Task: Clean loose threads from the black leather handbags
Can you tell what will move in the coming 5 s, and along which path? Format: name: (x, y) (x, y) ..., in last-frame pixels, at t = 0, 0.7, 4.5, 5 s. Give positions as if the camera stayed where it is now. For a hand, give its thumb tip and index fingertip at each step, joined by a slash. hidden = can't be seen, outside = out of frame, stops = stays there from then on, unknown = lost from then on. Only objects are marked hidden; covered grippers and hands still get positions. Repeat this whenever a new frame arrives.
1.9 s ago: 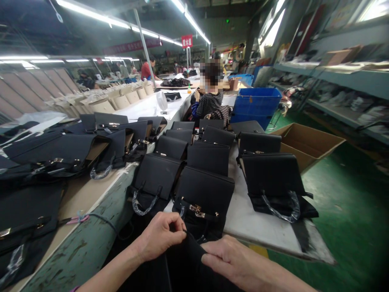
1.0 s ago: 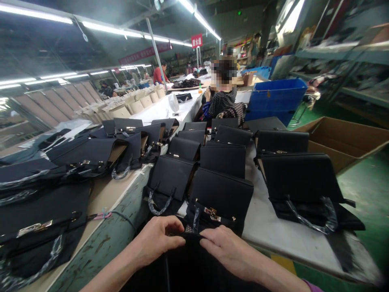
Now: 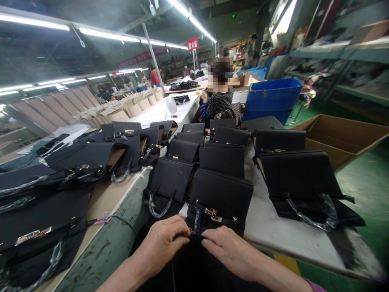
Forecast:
black leather handbag: (191, 268) (192, 270) outside (230, 270)
left hand: (187, 238)/(189, 241) (186, 239)/(187, 240) (236, 236)/(238, 235) (224, 210)/(226, 220)

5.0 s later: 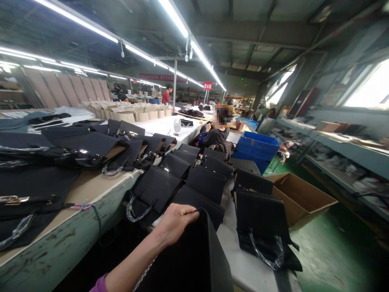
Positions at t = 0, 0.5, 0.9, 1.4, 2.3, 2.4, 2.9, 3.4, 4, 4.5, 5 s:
black leather handbag: (191, 258) (157, 265) (166, 263) (165, 265) (166, 266) (166, 265) (167, 267) (165, 267) (162, 269) (163, 271) (165, 274)
left hand: (199, 213)/(198, 223) (172, 239)/(163, 239) (177, 244)/(175, 244) (178, 242)/(175, 243) (174, 246)/(176, 236) (176, 242)/(178, 236) (176, 238)/(177, 237) (172, 237)/(169, 243) (174, 236)/(177, 240) (177, 238)/(173, 242) (178, 241)/(174, 244)

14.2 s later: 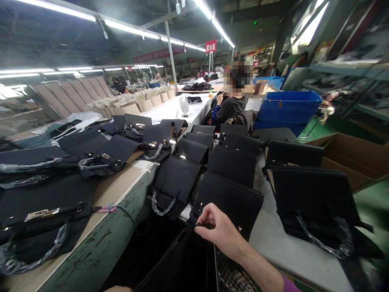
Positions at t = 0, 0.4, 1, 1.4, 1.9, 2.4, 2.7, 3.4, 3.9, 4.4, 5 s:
black leather handbag: (181, 266) (170, 276) outside outside outside (195, 284) (203, 281) (204, 280) stops
right hand: (198, 229)/(199, 218) (194, 224)/(187, 227) (199, 238)/(193, 237) (203, 238)/(198, 239) (208, 239)/(202, 240) (211, 239)/(204, 241) (213, 239)/(206, 242) (213, 238)/(207, 242) (216, 239)/(209, 244) stops

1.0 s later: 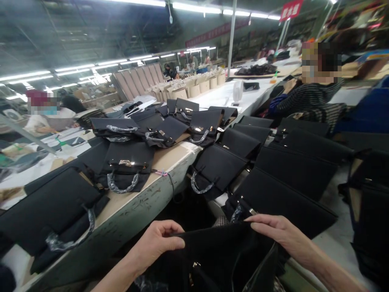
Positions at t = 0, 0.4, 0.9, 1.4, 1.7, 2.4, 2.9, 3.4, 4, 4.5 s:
black leather handbag: (210, 261) (218, 257) (228, 257) (242, 258) (250, 259) (252, 259) (252, 260) (256, 261) (253, 260) (257, 260)
left hand: (185, 245)/(185, 240) (188, 231)/(185, 241) (215, 235)/(212, 244) (231, 229)/(222, 242) (245, 230)/(247, 237) (239, 230)/(239, 231) (237, 225)/(238, 229) (239, 225)/(241, 232) (245, 228)/(245, 232) (260, 231)/(256, 233)
right hand: (251, 223)/(241, 221) (255, 225)/(246, 225) (261, 228)/(250, 227) (265, 230)/(254, 229) (268, 231)/(256, 230) (267, 230)/(257, 231) (269, 232)/(259, 233) (271, 233)/(260, 233) stops

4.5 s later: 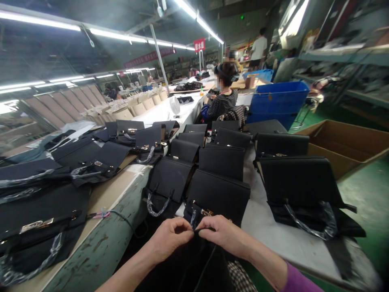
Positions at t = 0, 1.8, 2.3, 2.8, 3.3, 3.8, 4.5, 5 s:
black leather handbag: (193, 266) (180, 280) (189, 272) (197, 270) (190, 271) (187, 285) outside outside
left hand: (194, 233)/(193, 236) (172, 249)/(178, 250) (174, 242)/(178, 242) (176, 240)/(181, 246) (180, 241)/(178, 231) (186, 240)/(188, 247) (181, 266)/(192, 250) outside/(159, 275)
right hand: (201, 233)/(197, 235) (193, 237)/(193, 246) (197, 234)/(194, 243) (200, 232)/(199, 243) (201, 237)/(206, 249) (199, 237)/(197, 244) outside outside/(225, 273)

